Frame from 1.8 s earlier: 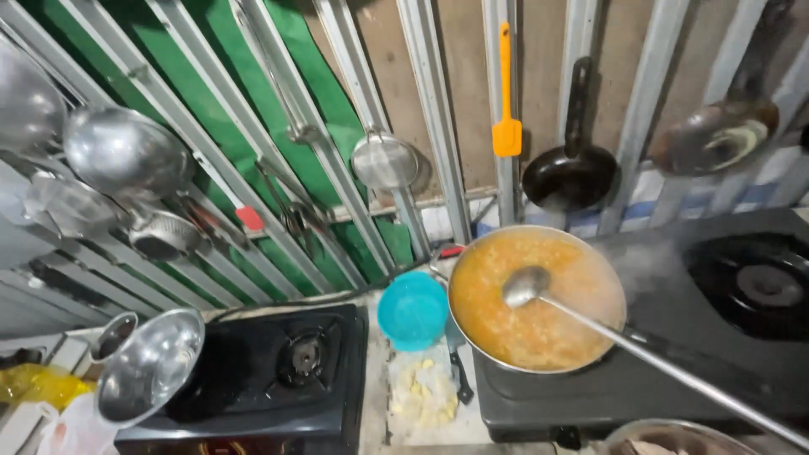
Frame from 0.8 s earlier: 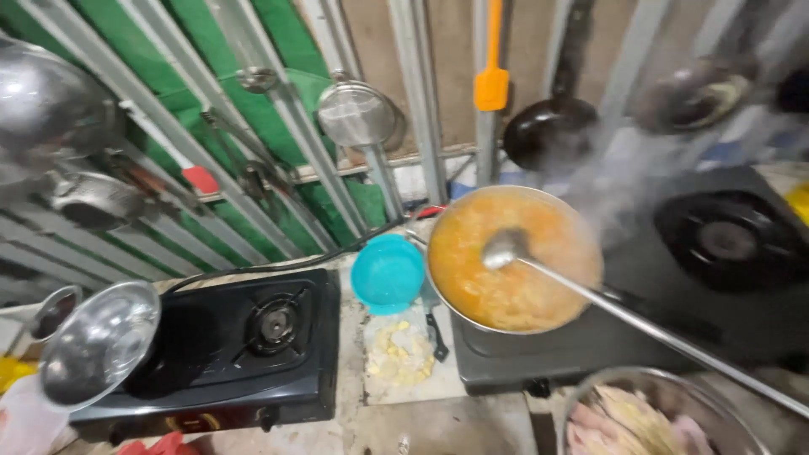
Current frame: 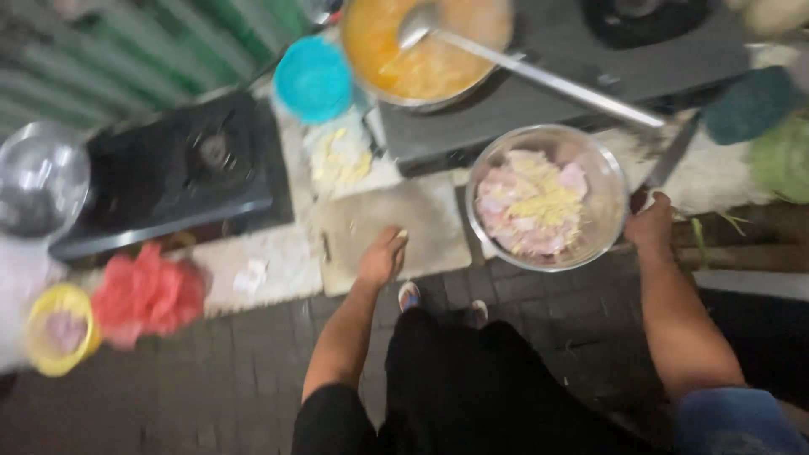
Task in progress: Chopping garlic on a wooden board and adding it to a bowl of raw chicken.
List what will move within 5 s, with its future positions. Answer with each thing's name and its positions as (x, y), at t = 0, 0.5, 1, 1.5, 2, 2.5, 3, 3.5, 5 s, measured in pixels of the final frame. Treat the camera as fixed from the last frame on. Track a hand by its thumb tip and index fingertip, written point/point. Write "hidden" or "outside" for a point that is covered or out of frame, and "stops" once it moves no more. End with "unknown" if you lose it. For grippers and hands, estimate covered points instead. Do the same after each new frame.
large kitchen knife: (667, 162) (690, 262) (479, 334) (434, 258) (424, 266) (418, 265) (421, 262) (423, 259) (427, 256)
handful of peeled garlic cloves: (402, 234) (404, 241) (405, 248) (368, 233) (356, 235) stops
left hand: (402, 247)/(407, 238) (388, 252)/(392, 250) (382, 254)/(385, 241) (356, 238)/(355, 230) (424, 222)/(427, 207) (428, 219)/(436, 197) (426, 217)/(433, 200) (387, 253)/(385, 242) (378, 248)/(380, 242)
right hand: (625, 202)/(658, 195) (641, 279)/(654, 277) (438, 328)/(446, 305) (430, 296)/(424, 275) (420, 294)/(416, 274) (421, 281)/(415, 268) (425, 283)/(419, 265) (424, 291)/(420, 275) (420, 296)/(418, 277)

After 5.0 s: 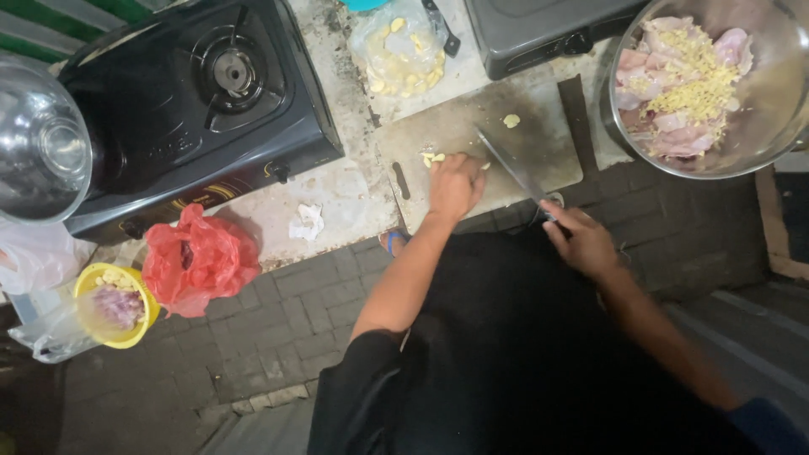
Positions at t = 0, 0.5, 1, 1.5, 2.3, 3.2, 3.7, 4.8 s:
large kitchen knife: (521, 176) (509, 183) (508, 170) (508, 176) (526, 185) (547, 178) (534, 170) (514, 169)
handful of peeled garlic cloves: (432, 158) (432, 158) (432, 158) (432, 158) (432, 158) (449, 155) (503, 95) (503, 95)
left hand: (482, 173)/(482, 166) (523, 128)/(518, 106) (536, 123)/(532, 94) (523, 116)/(521, 92) (510, 152)/(508, 149) (439, 154)/(438, 146) (472, 159)/(469, 160) (540, 112)/(537, 81)
right hand: (546, 226)/(542, 204) (528, 220)/(520, 206) (525, 204)/(519, 195) (529, 213)/(515, 195) (543, 221)/(537, 199) (566, 229)/(565, 204) (548, 220)/(548, 197) (528, 207)/(523, 192)

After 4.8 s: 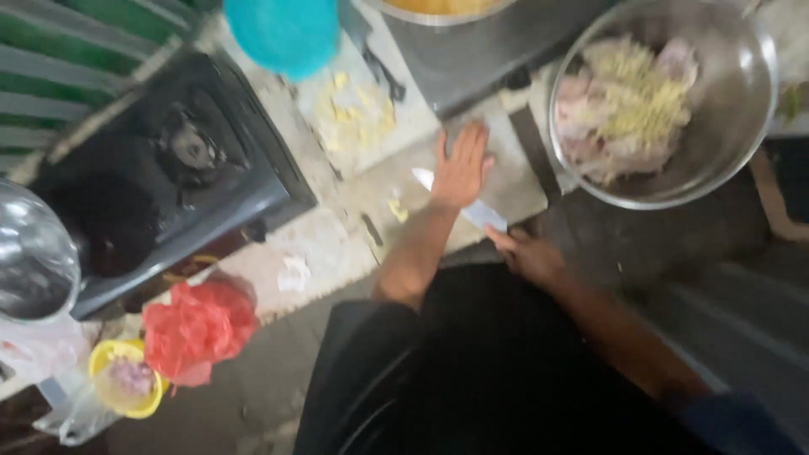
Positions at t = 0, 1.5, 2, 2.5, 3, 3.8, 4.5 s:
large kitchen knife: (479, 214) (499, 228) (526, 219) (520, 226) (511, 221) (522, 224) (469, 223)
handful of peeled garlic cloves: (398, 209) (398, 209) (479, 203) (477, 188) (472, 177) (474, 192) (402, 239)
left hand: (494, 160)/(487, 130) (470, 186)/(472, 180) (473, 182)/(476, 174) (478, 189)/(475, 179) (455, 207)/(456, 202) (471, 181)/(472, 180) (399, 230)/(399, 226)
right hand: (498, 251)/(491, 234) (522, 275)/(516, 246) (541, 274)/(540, 245) (534, 276)/(532, 246) (528, 273)/(527, 243) (535, 278)/(536, 247) (495, 271)/(490, 243)

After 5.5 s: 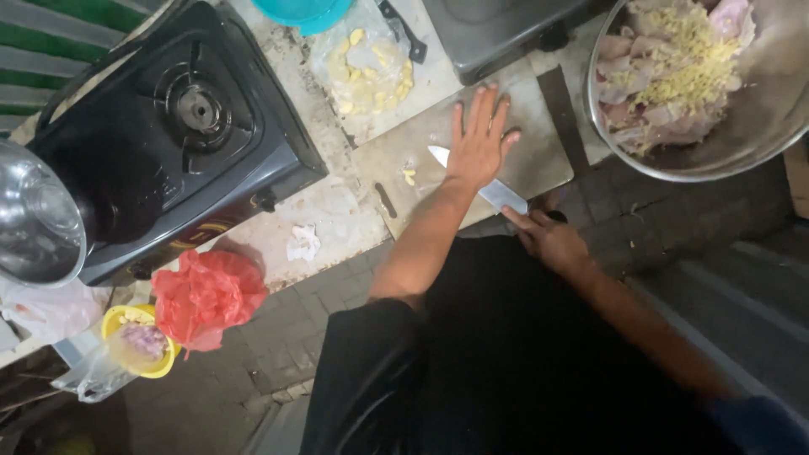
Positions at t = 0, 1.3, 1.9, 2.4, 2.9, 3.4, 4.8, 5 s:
large kitchen knife: (497, 193) (517, 189) (534, 196) (503, 188) (488, 191) (485, 193) (519, 205) (550, 212)
handful of peeled garlic cloves: (410, 176) (410, 176) (490, 152) (494, 133) stops
left hand: (518, 133)/(506, 98) (481, 182)/(476, 174) (488, 159)/(485, 158) (418, 176)/(419, 176) (430, 172)/(433, 165) (498, 136)/(492, 111) (487, 153)/(481, 146) (495, 145)/(492, 140)
right hand: (521, 236)/(506, 209) (539, 243)/(534, 211) (545, 250)/(546, 218) (520, 242)/(518, 209) (521, 241)/(506, 222) (514, 231)/(491, 209) (552, 257)/(541, 222) (575, 267)/(570, 231)

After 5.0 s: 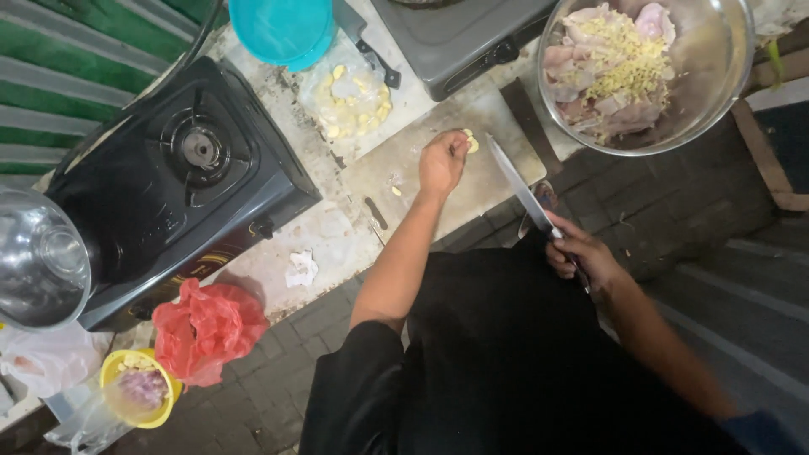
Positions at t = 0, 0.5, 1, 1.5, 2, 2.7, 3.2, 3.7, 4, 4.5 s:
large kitchen knife: (526, 195) (512, 184) (466, 181) (460, 203) (465, 195) (462, 196) (496, 195) (507, 180) (501, 180) (487, 193)
handful of peeled garlic cloves: (470, 142) (467, 141) (467, 141) (467, 141) (467, 141) (467, 141) (466, 140) (469, 144) (470, 148) (451, 164)
left hand: (469, 144)/(466, 140) (432, 146)/(433, 143) (427, 196)/(428, 194) (433, 152)/(416, 137) (470, 142)/(456, 116) (450, 195)/(442, 186) (457, 154)/(453, 146) (463, 135)/(465, 134) (480, 158)/(469, 140) (457, 169)/(449, 158)
right hand: (557, 242)/(547, 210) (540, 235)/(531, 204) (497, 230)/(490, 202) (496, 234)/(473, 218) (489, 221)/(477, 211) (494, 227)/(477, 201) (525, 232)/(510, 202) (524, 225)/(520, 197) (520, 225)/(514, 198) (515, 233)/(504, 208)

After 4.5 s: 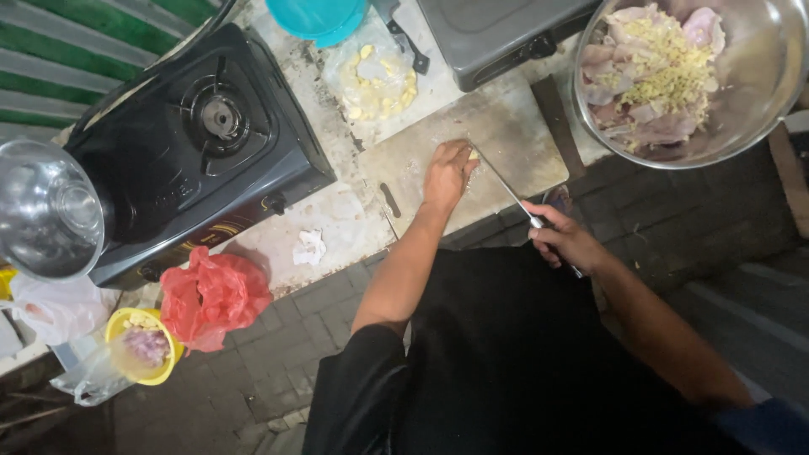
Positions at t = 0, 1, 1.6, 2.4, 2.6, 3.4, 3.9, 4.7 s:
large kitchen knife: (508, 188) (486, 205) (445, 170) (441, 167) (444, 174) (444, 173) (442, 173) (434, 165)
handful of peeled garlic cloves: (473, 154) (449, 175) (458, 182) (464, 186) (466, 190) (463, 188) stops
left hand: (479, 161)/(472, 149) (455, 183)/(448, 178) (459, 191)/(455, 188) (461, 193)/(459, 192) stops
right hand: (533, 232)/(523, 206) (520, 242)/(512, 220) (487, 218)/(466, 186) (478, 210)/(460, 180) (482, 220)/(460, 189) (482, 225)/(463, 193) (480, 227)/(464, 194) (470, 213)/(454, 184)

